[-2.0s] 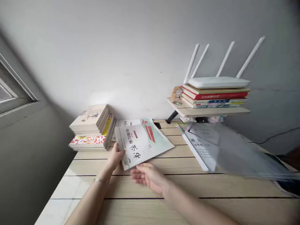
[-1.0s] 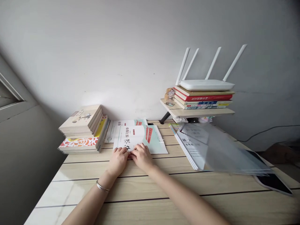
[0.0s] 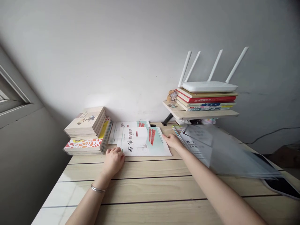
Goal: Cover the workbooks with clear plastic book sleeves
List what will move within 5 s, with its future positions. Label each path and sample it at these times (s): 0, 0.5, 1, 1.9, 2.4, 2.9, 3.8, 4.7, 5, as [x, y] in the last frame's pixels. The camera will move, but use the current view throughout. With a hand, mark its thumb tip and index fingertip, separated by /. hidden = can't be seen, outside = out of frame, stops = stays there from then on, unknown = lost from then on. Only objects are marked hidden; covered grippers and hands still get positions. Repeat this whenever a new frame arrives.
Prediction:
white and teal calligraphy workbook: [144, 141] [143, 143] [153, 155] [138, 129] [134, 132] [133, 132] [132, 132] [137, 141] [135, 140]
left hand: [123, 155]/[123, 158] [115, 148]/[114, 146] [123, 152]/[122, 151] [113, 132]/[114, 129] [111, 136]/[113, 135] [116, 144]/[117, 139] [122, 144]/[127, 138] [127, 155]/[132, 148] [126, 153]/[129, 145]

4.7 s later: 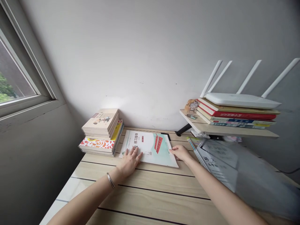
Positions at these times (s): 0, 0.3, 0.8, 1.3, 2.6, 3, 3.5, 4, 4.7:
white and teal calligraphy workbook: [148, 148] [147, 146] [146, 145] [147, 146] [147, 144] [145, 139] stops
left hand: [137, 161]/[143, 154] [136, 159]/[140, 151] [137, 159]/[142, 150] [121, 158]/[123, 154] [121, 156]/[123, 156] [123, 149]/[125, 152] [127, 151]/[131, 144] [140, 147]/[140, 142] [142, 149]/[146, 145]
right hand: [168, 151]/[171, 152] [169, 149]/[169, 149] [157, 163]/[150, 157] [166, 164]/[163, 160] [173, 161]/[169, 160] [168, 153]/[165, 152] [172, 152]/[171, 149] [172, 151]/[169, 148] [151, 151]/[150, 143]

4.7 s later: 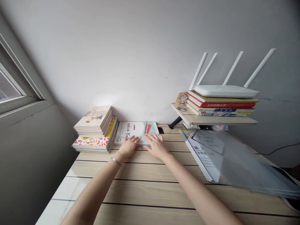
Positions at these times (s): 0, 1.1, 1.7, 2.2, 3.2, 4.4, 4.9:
bunch of clear plastic book sleeves: [238, 162] [238, 162] [238, 162] [238, 162] [241, 160] [190, 199] [166, 197]
left hand: [136, 145]/[140, 140] [120, 146]/[121, 144] [118, 146]/[120, 144] [134, 163]/[137, 153] [142, 173]/[144, 161] [142, 167]/[147, 168] [139, 169]/[139, 177]
right hand: [145, 145]/[143, 137] [161, 146]/[156, 145] [160, 147]/[156, 145] [166, 155]/[162, 149] [203, 159]/[198, 153] [162, 220]/[156, 194] [187, 207]/[190, 188]

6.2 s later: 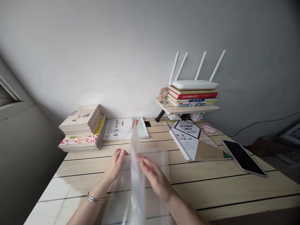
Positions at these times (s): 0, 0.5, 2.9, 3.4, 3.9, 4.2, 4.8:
bunch of clear plastic book sleeves: [139, 178] [135, 184] [204, 184] [200, 186] [199, 180] [195, 180] [176, 178]
left hand: [124, 150]/[129, 155] [122, 155]/[119, 159] [108, 144]/[105, 150] [109, 146]/[106, 151] [109, 153]/[105, 156] [111, 151]/[107, 148] [159, 167]/[155, 163]
right hand: [141, 162]/[133, 162] [149, 174]/[145, 169] [183, 153]/[183, 151] [182, 158]/[182, 158] [205, 161]/[205, 160] [203, 162]/[203, 159] [187, 158]/[182, 158]

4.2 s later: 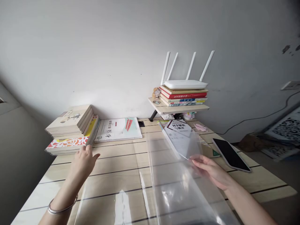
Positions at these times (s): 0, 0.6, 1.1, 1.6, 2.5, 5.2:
bunch of clear plastic book sleeves: [185, 179] [166, 178] [173, 171] [185, 179] [216, 182] [214, 181]
left hand: [102, 153]/[97, 150] [149, 168]/[146, 164] [168, 170]/[169, 152] [184, 169]/[172, 150] [172, 203]/[167, 173] [168, 175]/[161, 156]
right hand: [192, 162]/[192, 158] [176, 158]/[173, 157] [188, 158]/[179, 154] [189, 165]/[187, 151] [208, 156]/[208, 152] [214, 159]/[214, 159]

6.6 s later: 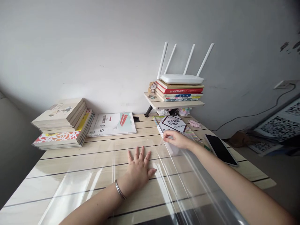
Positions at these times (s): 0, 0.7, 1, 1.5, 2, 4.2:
bunch of clear plastic book sleeves: [197, 184] [209, 186] [249, 178] [189, 183] [162, 174] [121, 170]
right hand: [162, 139]/[165, 140] [216, 127]/[216, 130] [293, 110]/[293, 115] [171, 114]/[175, 115] [185, 129]/[183, 128] [171, 144]/[170, 143]

